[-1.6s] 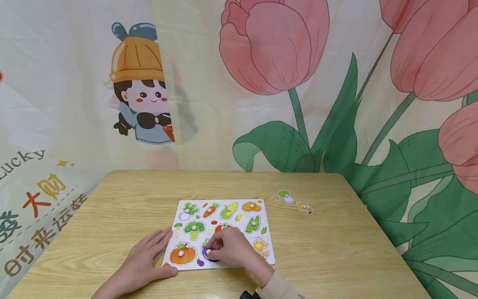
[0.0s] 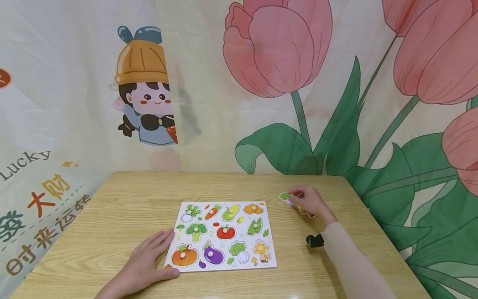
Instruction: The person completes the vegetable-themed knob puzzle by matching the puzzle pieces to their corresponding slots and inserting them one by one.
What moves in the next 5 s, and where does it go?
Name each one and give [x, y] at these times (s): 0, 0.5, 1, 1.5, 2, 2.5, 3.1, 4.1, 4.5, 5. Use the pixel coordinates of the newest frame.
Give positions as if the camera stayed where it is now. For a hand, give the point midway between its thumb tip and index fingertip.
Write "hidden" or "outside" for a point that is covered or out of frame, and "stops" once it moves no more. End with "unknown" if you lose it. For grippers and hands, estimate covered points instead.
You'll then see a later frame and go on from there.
green and white cabbage puzzle piece: [287, 199] [287, 198] [287, 199] [283, 198] [267, 214] [251, 231] [242, 246] [238, 251] stops
right hand: [276, 195] [275, 197] [275, 198] [271, 197] [256, 213] [240, 230] [231, 244] [227, 251] [227, 252] [231, 247]

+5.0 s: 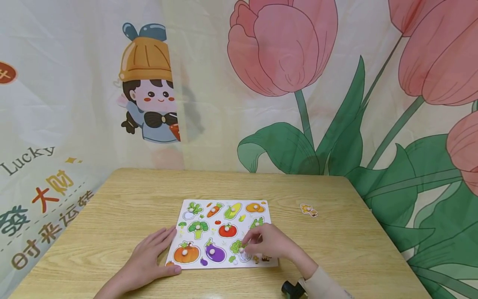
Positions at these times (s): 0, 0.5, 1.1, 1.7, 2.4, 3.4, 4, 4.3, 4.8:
orange mushroom puzzle piece: [308, 211] [308, 210] [308, 209] [308, 210] [307, 211] [278, 235] [265, 248] stops
right hand: [233, 245] [264, 218] [292, 203] [294, 208] [293, 209] [265, 233] [253, 245] stops

